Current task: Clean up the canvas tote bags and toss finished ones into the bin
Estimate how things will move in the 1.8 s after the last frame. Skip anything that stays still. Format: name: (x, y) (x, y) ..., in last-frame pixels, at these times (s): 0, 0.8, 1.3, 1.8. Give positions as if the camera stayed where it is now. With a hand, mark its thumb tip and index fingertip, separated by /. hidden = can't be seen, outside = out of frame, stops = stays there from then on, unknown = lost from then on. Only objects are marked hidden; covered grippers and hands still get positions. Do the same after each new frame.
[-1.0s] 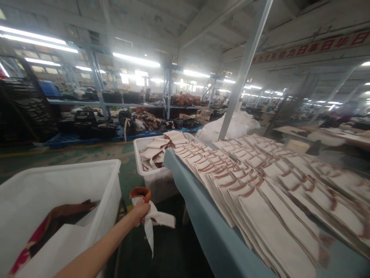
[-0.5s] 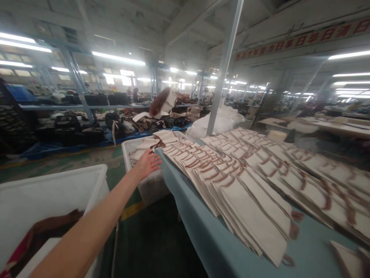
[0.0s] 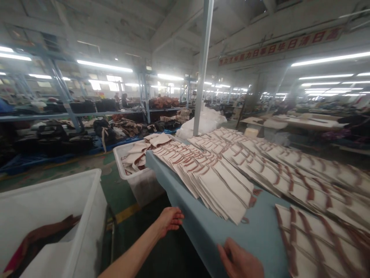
left hand: (180, 206)/(181, 208) (253, 250)/(248, 248) (225, 204)/(222, 203) (239, 206)/(237, 206)

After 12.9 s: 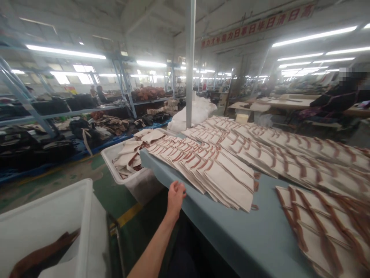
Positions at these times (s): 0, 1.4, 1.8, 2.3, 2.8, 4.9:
cream canvas tote bag with brown trim: (232, 186) (224, 178) (228, 174) (249, 181) hidden outside
left hand: (182, 182)/(181, 180) (177, 162)/(176, 161) (178, 161)/(177, 161) (230, 185)/(230, 176) (232, 176)/(229, 170) outside

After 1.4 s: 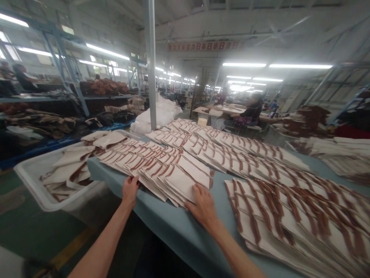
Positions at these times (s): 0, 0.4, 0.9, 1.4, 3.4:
cream canvas tote bag with brown trim: (185, 184) (189, 178) (203, 185) hidden outside
left hand: (137, 172)/(137, 171) (137, 172)/(138, 171) (190, 190)/(189, 181) (192, 180)/(190, 174) outside
right hand: (189, 200)/(191, 187) (192, 187)/(194, 186) (206, 196)/(203, 202) unknown

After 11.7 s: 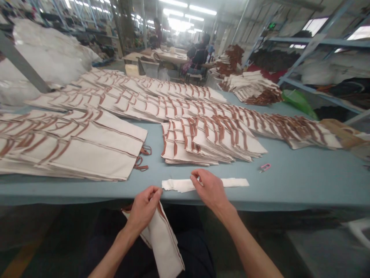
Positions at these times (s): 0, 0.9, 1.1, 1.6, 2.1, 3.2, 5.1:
cream canvas tote bag with brown trim: (161, 239) (162, 241) (167, 246) (167, 248) (177, 249) (172, 222) (159, 276)
white fabric strip: (205, 184) (205, 184) (207, 183) (201, 180) (205, 183) (205, 177) (162, 230)
left hand: (161, 190)/(161, 198) (160, 195)/(163, 194) (169, 200)/(173, 190) (170, 200)/(172, 188) (176, 199)/(172, 180) (173, 195)/(174, 183) (165, 207)/(165, 185)
right hand: (194, 177)/(192, 177) (175, 183)/(174, 186) (175, 182)/(174, 186) (187, 172)/(185, 175) (190, 180)/(187, 186) (212, 174)/(210, 179) (169, 173)/(168, 189)

